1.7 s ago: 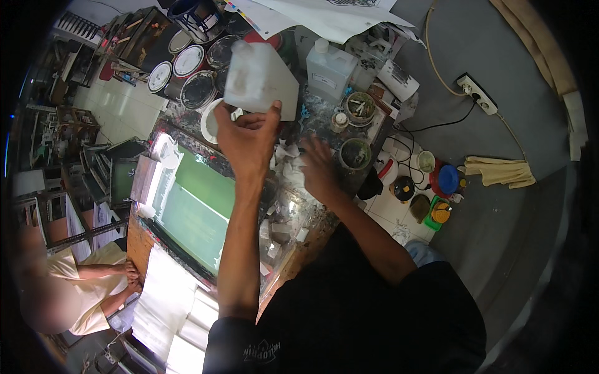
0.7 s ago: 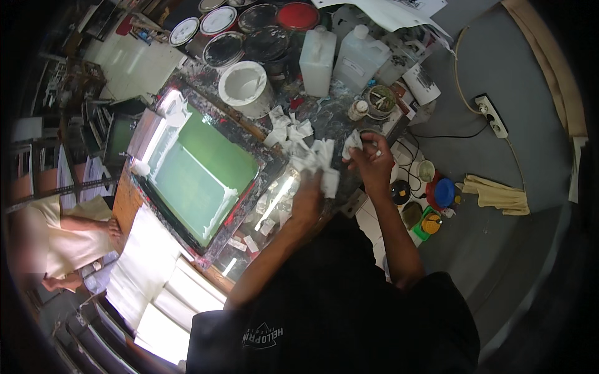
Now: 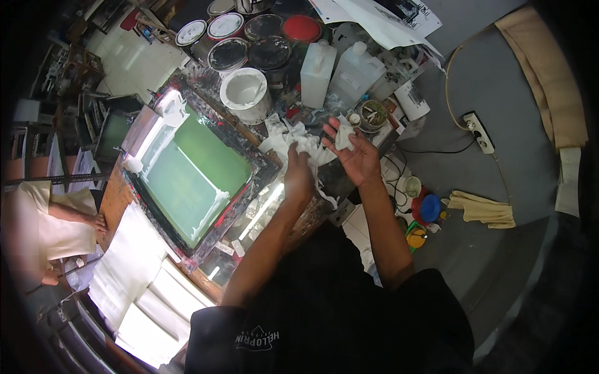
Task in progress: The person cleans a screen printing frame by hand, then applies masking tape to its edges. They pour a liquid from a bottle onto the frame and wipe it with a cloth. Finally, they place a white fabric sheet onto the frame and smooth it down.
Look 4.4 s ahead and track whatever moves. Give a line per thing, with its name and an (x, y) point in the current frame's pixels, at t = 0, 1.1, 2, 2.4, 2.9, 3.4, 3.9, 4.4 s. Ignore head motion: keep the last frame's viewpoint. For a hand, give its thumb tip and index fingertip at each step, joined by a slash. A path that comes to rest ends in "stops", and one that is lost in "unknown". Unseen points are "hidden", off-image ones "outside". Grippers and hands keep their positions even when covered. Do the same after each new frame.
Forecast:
clean white plastic jug: (317, 74) (310, 124) (308, 70) (314, 75) stops
ink-stained plastic jug: (393, 75) (393, 75) (393, 75) (393, 75) (388, 76) (420, 119) (273, 234) (235, 295)
small white cloth wad: (343, 135) (346, 65) (409, 53) (402, 59) (399, 63) (443, 126) (363, 221) (242, 252)
left hand: (308, 169)/(307, 154) (311, 138)/(284, 97) (322, 88)/(285, 74) (319, 105)/(286, 86) (348, 148)/(328, 120) (401, 171)/(380, 131) (284, 260)/(238, 232) (237, 320)/(194, 298)
right hand: (348, 133)/(344, 120) (346, 70)/(347, 55) (412, 60)/(414, 49) (410, 66)/(407, 57) (403, 68)/(403, 57) (437, 135)/(445, 122) (363, 228)/(365, 208) (252, 261)/(238, 246)

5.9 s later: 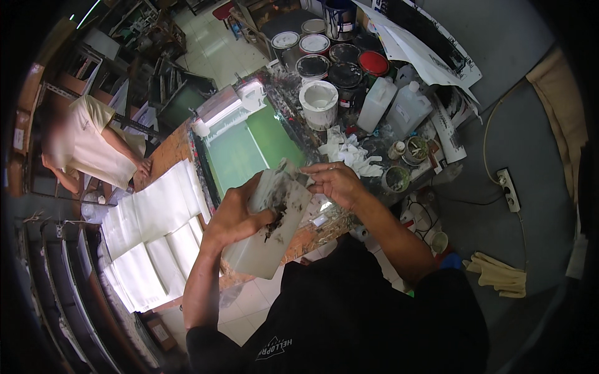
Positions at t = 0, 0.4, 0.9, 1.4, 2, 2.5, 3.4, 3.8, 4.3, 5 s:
ink-stained plastic jug: (270, 221) (275, 218) (270, 228) (293, 221) (461, 145) (444, 113) (418, 107) stops
small white cloth wad: (306, 175) (310, 173) (304, 180) (323, 173) (490, 205) (428, 277) (357, 175) (250, 164) (242, 180) (232, 189)
left hand: (271, 216)/(264, 175) (275, 218)/(271, 175) (270, 223)/(271, 187) (291, 229)/(286, 180) (456, 171)/(438, 140) (446, 132)/(430, 115) (315, 230)/(313, 222) (245, 228)/(247, 224) (242, 239)/(247, 236) (242, 239)/(245, 236)
right hand: (312, 176)/(300, 171) (317, 177)/(307, 170) (312, 183)/(301, 177) (331, 179)/(324, 170) (493, 210)/(490, 201) (429, 282)/(431, 275) (362, 173)/(358, 165) (259, 173)/(250, 167) (256, 190)/(239, 182) (245, 203)/(233, 194)

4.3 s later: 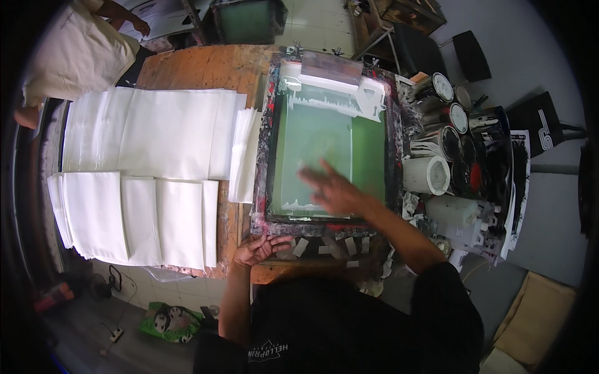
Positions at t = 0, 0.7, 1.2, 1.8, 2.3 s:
small white cloth wad: (305, 174) (289, 177) (345, 163) (353, 130) (311, 149)
left hand: (263, 235)/(274, 238) (264, 235)/(273, 237) (263, 233)/(273, 236) (303, 271)/(323, 271) outside
right hand: (314, 196)/(300, 173) (299, 207)/(285, 181) (342, 195)/(341, 166) (336, 164)/(341, 138) (302, 185)/(308, 152)

